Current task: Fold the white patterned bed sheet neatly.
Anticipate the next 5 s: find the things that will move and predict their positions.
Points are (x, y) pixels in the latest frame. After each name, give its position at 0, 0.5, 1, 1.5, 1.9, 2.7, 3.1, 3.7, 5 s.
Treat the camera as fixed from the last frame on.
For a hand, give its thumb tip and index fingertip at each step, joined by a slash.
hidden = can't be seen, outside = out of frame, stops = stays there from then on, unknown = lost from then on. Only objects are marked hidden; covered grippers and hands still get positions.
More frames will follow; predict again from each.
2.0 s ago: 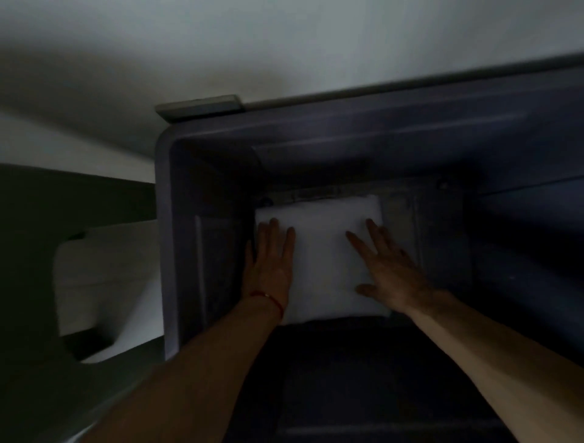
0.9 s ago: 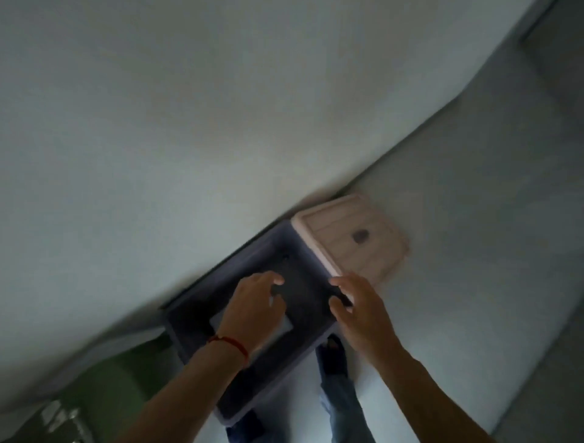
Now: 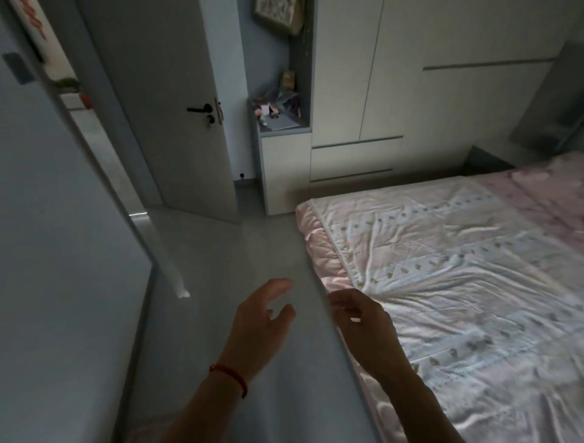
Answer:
white and pink patterned bed sheet: (474, 301) (474, 301) (474, 301) (474, 301) (474, 301) (474, 301) (474, 301) (479, 170) (416, 151)
left hand: (289, 310)/(295, 285) (293, 190)/(301, 177) (302, 138)/(308, 134) (326, 114)/(332, 111) (361, 112)/(367, 111) (438, 127)/(445, 128) (450, 152)/(455, 155) (453, 160)/(462, 165) (374, 154)/(372, 153)
right hand: (335, 311)/(328, 301) (326, 206)/(324, 199) (327, 155)/(327, 152) (337, 128)/(337, 126) (363, 130)/(363, 128) (449, 132)/(452, 135) (460, 169)/(467, 172) (458, 167)/(458, 166) (355, 160)/(358, 164)

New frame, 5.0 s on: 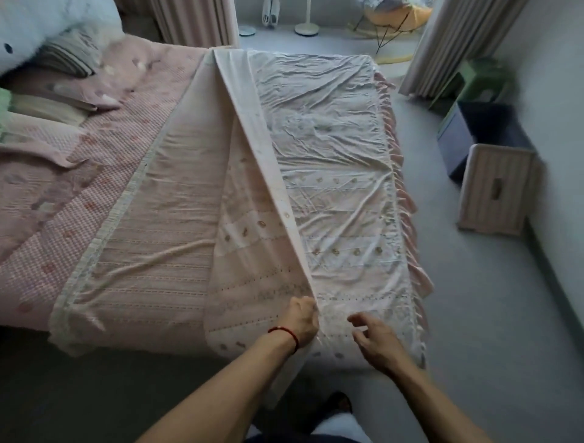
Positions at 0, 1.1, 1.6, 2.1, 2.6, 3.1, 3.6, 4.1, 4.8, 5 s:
white and pink patterned bed sheet: (301, 183) (242, 187) (242, 187) (242, 187) (242, 187) (242, 187) (242, 187) (242, 187) (242, 187) (285, 50)
left hand: (313, 311)/(314, 321) (533, 216)/(524, 204) (574, 106)/(574, 91) (489, 40)/(488, 32) outside outside outside outside (248, 0)/(242, 7) (248, 10)/(242, 16)
right hand: (355, 330)/(348, 321) (576, 235)/(562, 228) outside (518, 44)/(514, 37) outside outside outside outside (231, 36)/(227, 44) (220, 47)/(215, 52)

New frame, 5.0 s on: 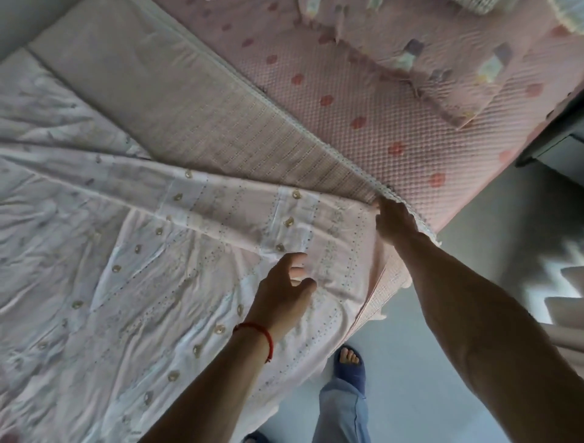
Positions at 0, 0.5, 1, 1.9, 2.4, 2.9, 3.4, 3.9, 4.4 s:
white and pink patterned bed sheet: (128, 256) (76, 259) outside outside outside (78, 371) (17, 413) outside outside
left hand: (309, 281)/(309, 254) (280, 324)/(283, 312) outside outside outside (111, 379)/(112, 387) (21, 435)/(38, 426) (28, 432)/(29, 438) (29, 416)/(44, 413)
right hand: (384, 220)/(376, 203) (327, 297)/(335, 293) outside outside outside outside outside outside outside

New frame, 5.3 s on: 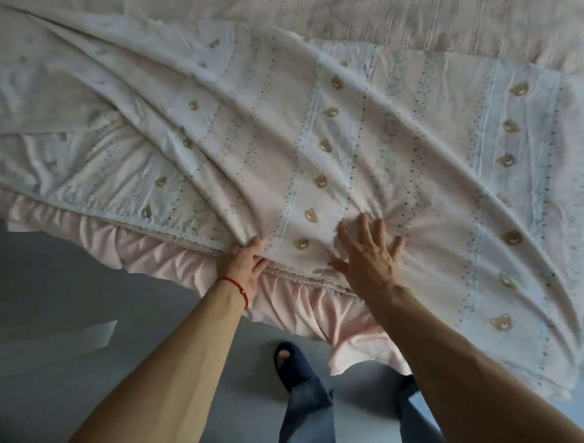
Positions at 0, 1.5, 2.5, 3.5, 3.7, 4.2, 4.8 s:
white and pink patterned bed sheet: (265, 155) (209, 131) (132, 127) (127, 127) (141, 138) (125, 136) (118, 133)
left hand: (263, 237)/(261, 237) (156, 190)/(169, 193) (112, 183)/(126, 192) (103, 189)/(111, 190) (101, 193)/(109, 191) (98, 197)/(106, 195) (96, 199)/(106, 195)
right hand: (330, 259)/(340, 217) (246, 247)/(258, 245) (215, 233)/(217, 239) (227, 224)/(226, 228) (219, 255)/(206, 264) (213, 253)/(217, 252) (209, 258)/(226, 270)

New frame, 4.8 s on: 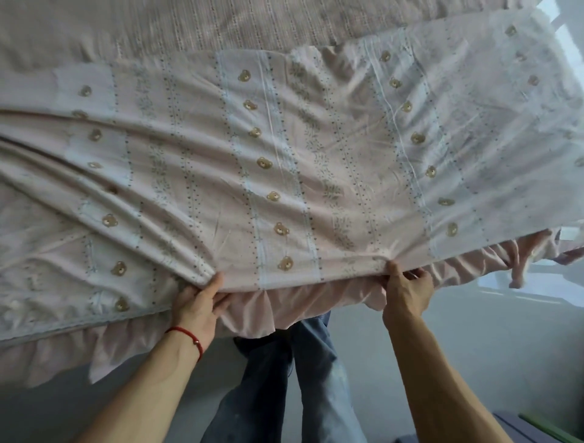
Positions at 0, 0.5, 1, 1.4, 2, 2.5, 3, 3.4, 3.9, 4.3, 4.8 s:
white and pink patterned bed sheet: (292, 174) (258, 173) (204, 177) (154, 178) (80, 184) (48, 188) outside outside outside outside outside
left hand: (222, 273)/(219, 266) (152, 261)/(158, 254) (95, 265)/(104, 254) (55, 301)/(44, 306) outside/(6, 268) outside outside outside outside outside outside
right hand: (388, 259)/(400, 262) (230, 258)/(235, 222) (152, 258)/(147, 218) (141, 259)/(106, 217) (165, 258)/(136, 218) (104, 261)/(101, 221) outside outside outside outside outside

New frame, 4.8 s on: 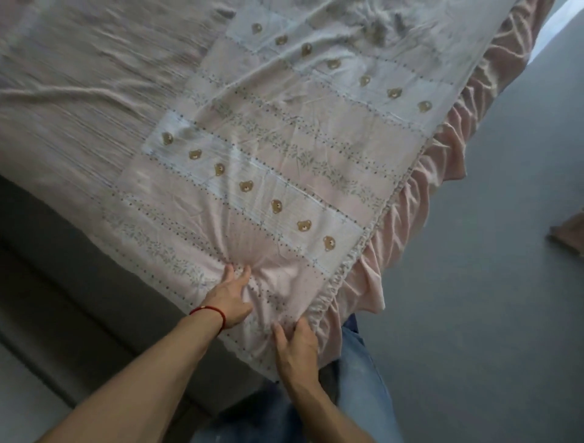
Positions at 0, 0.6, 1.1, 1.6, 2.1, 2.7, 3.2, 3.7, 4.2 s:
white and pink patterned bed sheet: (310, 119) (275, 118) (280, 138) (286, 150) (282, 152) (280, 140) (259, 113) (188, 19) (106, 19)
left hand: (246, 303)/(248, 263) (241, 304)/(250, 259) (241, 300)/(255, 256) (238, 301)/(257, 256) (238, 301)/(256, 255) (122, 233)/(108, 207) (91, 222)/(91, 223) (3, 215)/outside outside
right hand: (279, 321)/(287, 318) (246, 324)/(262, 312) (284, 335)/(284, 349) (281, 337)/(286, 344) (261, 336)/(262, 342) (266, 345)/(277, 344) (260, 374)/(263, 375) (266, 440)/outside outside

